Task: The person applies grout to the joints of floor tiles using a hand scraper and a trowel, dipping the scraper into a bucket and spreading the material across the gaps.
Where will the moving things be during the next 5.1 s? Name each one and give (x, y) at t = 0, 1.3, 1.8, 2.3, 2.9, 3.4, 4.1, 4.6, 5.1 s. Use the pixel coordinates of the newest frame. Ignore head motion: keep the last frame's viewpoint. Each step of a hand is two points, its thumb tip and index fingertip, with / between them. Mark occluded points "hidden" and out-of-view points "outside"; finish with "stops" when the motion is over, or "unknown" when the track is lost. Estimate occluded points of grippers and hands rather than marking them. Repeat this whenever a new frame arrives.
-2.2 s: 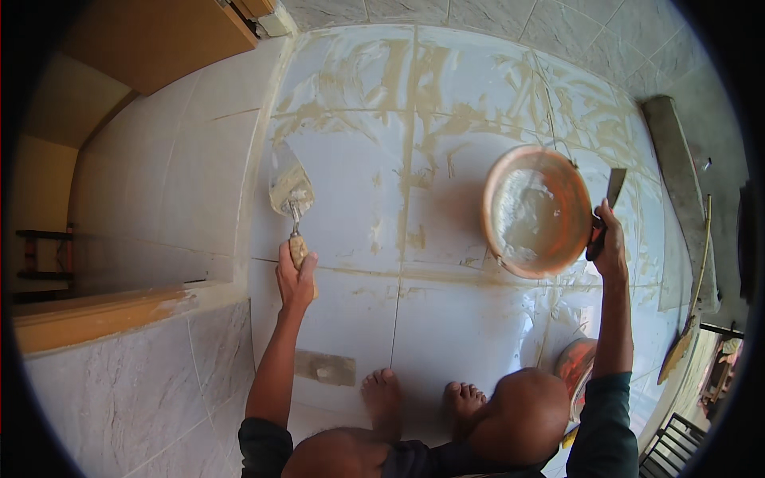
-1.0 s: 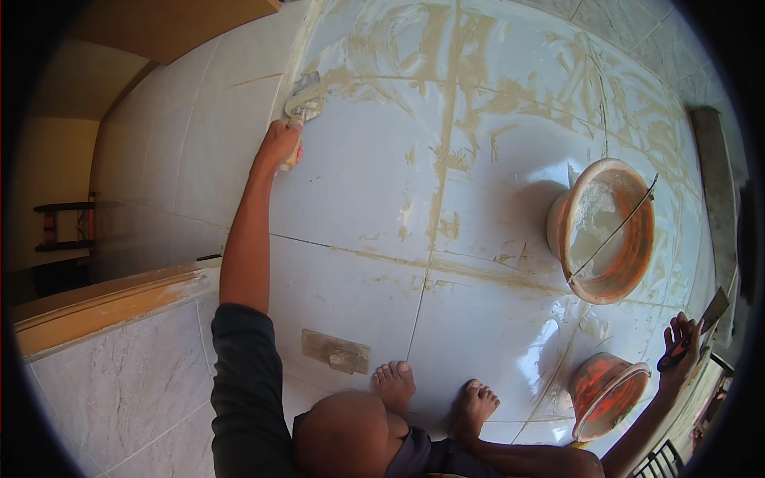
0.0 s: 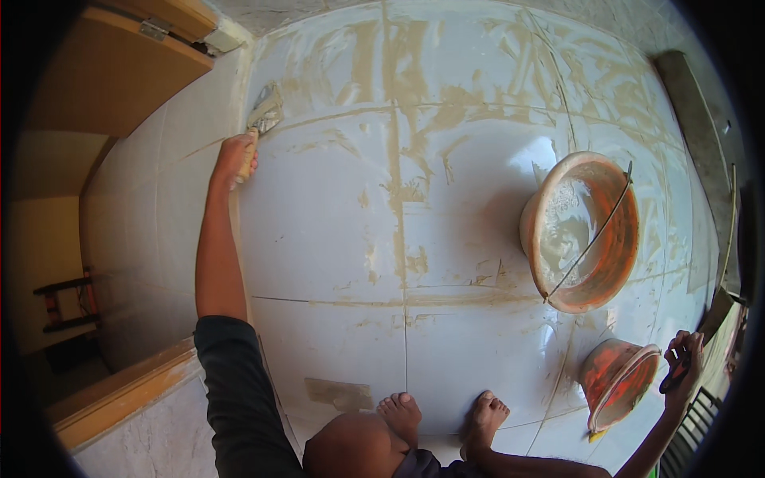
pointed trowel with wooden handle: (257, 127) (355, 71) (391, 292) (309, 357) (305, 386) (296, 391) (294, 392) (296, 395) (296, 398)
hand scraper with black and red handle: (699, 338) (697, 384) (683, 391) (354, 356) (323, 331) (317, 327) (304, 315) (317, 330) (294, 312)
left hand: (258, 132)/(261, 141) (339, 80)/(340, 88) (358, 310)/(371, 290) (334, 391)/(329, 370) (326, 424)/(317, 405) (319, 428)/(311, 410) (318, 429)/(310, 411) (320, 431)/(311, 414) (320, 434)/(311, 417)
right hand: (701, 334)/(688, 345) (697, 380)/(681, 389) (661, 403)/(647, 403) (368, 375)/(364, 355) (332, 347)/(333, 338) (312, 338)/(322, 338) (305, 335)/(314, 334) (309, 332)/(320, 328) (291, 327)/(301, 324)

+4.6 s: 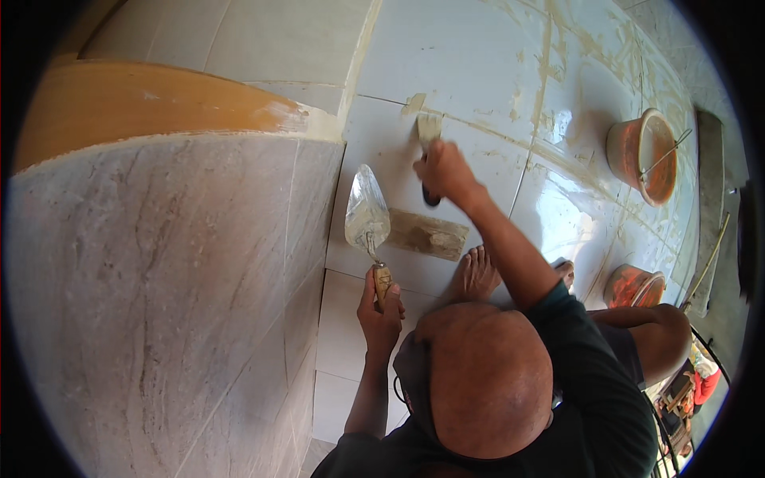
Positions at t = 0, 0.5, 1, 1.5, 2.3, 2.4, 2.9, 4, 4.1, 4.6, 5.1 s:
pointed trowel with wooden handle: (369, 235) (364, 242) (362, 247) (366, 252) (362, 257) (365, 257) (368, 258) (367, 252) (368, 251) (375, 239) (374, 231)
hand scraper with black and red handle: (429, 153) (418, 122) (384, 159) (379, 124) (370, 143) (384, 108) (393, 87) (394, 134) (389, 101) (415, 99) (525, 141)
left hand: (397, 287)/(378, 267) (391, 294)/(375, 273) (389, 297)/(373, 276) (391, 299)/(374, 279) (390, 302)/(373, 283) (392, 303)/(375, 284) (392, 305)/(375, 286) (392, 301)/(374, 280) (392, 300)/(375, 279) (398, 293)/(379, 272) (397, 287)/(378, 266)
right hand: (420, 152)/(430, 153) (408, 137)/(416, 139) (381, 153)/(386, 153) (369, 141)/(379, 146) (367, 138)/(376, 141) (370, 132)/(379, 136) (400, 116)/(405, 101) (391, 140)/(394, 137) (393, 128)/(395, 124) (425, 119)/(424, 116) (541, 155)/(525, 144)

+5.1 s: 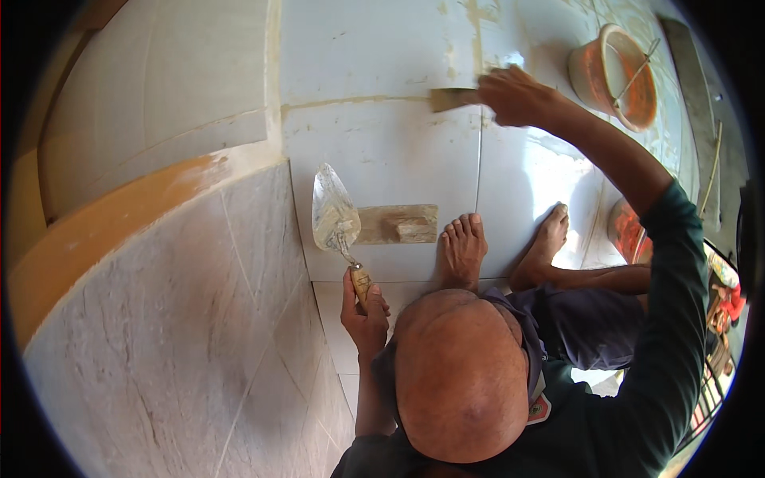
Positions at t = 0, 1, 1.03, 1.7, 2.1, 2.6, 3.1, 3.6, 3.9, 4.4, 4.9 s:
pointed trowel with wooden handle: (339, 235) (437, 188) (443, 194) (504, 354) (451, 230) (402, 175) (448, 205) (445, 203) (443, 202) (440, 201) (435, 204)
hand scraper with black and red handle: (472, 97) (565, 207) (571, 212) (541, 255) (637, 134) (619, 70) (541, 95) (533, 75) (532, 101) (556, 88) (520, 116)
left hand: (375, 285)/(354, 267) (442, 260)/(420, 224) (445, 264)/(424, 227) (513, 397)/(491, 380) (459, 291)/(438, 264) (406, 230)/(392, 208) (447, 253)/(439, 229) unknown
right hand: (495, 108)/(474, 100) (572, 221)/(561, 213) (581, 230)/(570, 221) (544, 264)/(541, 261) (639, 137)/(629, 130) (618, 61)/(620, 71) (551, 96)/(551, 102) (542, 86)/(539, 81) (542, 109)/(534, 98) (561, 90)/(550, 78) (534, 135)/(523, 122)

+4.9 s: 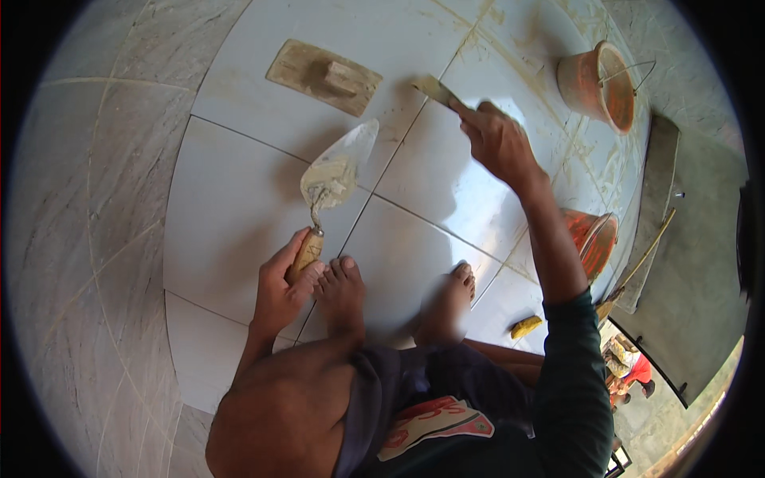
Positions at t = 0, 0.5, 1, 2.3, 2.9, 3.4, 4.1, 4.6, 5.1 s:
pointed trowel with wooden handle: (320, 197) (321, 191) (371, 192) (399, 182) (396, 150) (357, 195) (307, 201) (292, 183) (301, 173)
hand scraper with black and red handle: (455, 104) (438, 99) (466, 138) (448, 156) (482, 189) (460, 120) (451, 125) (552, 212) (556, 174)
left hand: (318, 263)/(309, 229) (319, 258)/(310, 225) (359, 246)/(356, 220) (391, 235)/(385, 198) (356, 218)/(377, 185) (320, 253)/(336, 228) (308, 265)/(304, 233) (304, 256)/(292, 220) (307, 247)/(297, 210)
right hand: (468, 130)/(457, 112) (454, 129)/(442, 105) (470, 165)/(478, 143) (465, 161)/(449, 160) (497, 215)/(493, 192) (479, 144)/(466, 130) (464, 156)/(454, 135) (557, 215)/(550, 206) (562, 180)/(555, 174)

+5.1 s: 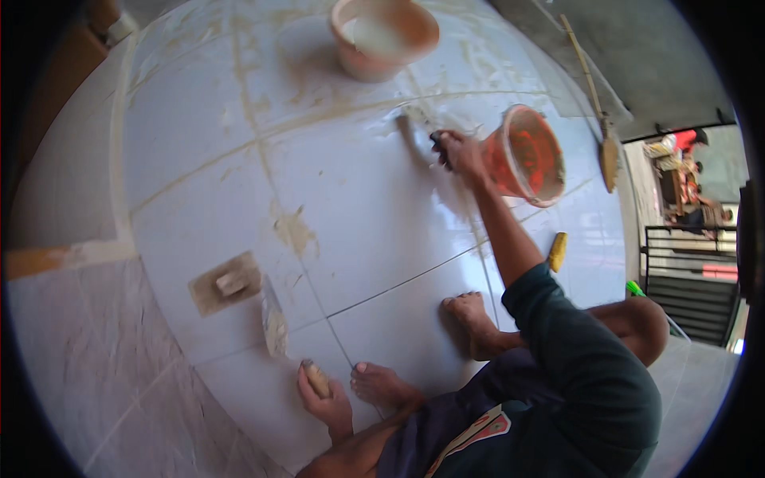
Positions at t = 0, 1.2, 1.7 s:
hand scraper with black and red handle: (435, 140) (435, 114) (292, 113)
right hand: (442, 139)/(435, 140) (447, 119)/(438, 117) (310, 110)/(296, 111)

